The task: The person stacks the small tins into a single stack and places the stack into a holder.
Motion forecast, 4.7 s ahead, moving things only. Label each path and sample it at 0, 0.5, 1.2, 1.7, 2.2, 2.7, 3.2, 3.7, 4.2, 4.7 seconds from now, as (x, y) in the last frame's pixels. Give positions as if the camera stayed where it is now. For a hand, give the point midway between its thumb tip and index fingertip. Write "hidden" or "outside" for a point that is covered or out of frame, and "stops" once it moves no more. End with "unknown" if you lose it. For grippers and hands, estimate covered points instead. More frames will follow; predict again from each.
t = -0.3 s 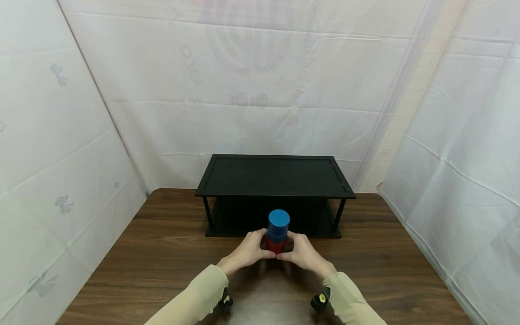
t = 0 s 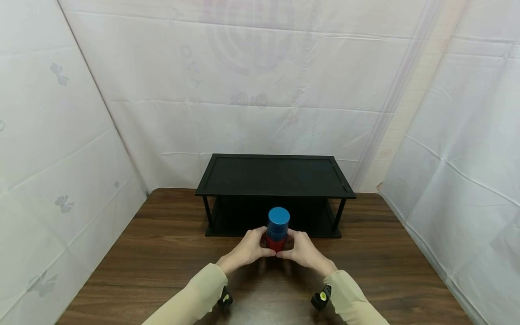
stack of blue and red tins: (277, 229) (277, 226) (278, 221) (278, 216) (278, 210) (279, 204) (279, 199) (280, 191) (280, 185) (280, 183)
left hand: (269, 245) (269, 241) (270, 236) (271, 232) (270, 226) (270, 221) (269, 216) (269, 210) (270, 204) (270, 202)
right hand: (269, 246) (269, 242) (270, 238) (271, 234) (271, 227) (271, 222) (270, 217) (271, 211) (272, 206) (272, 204)

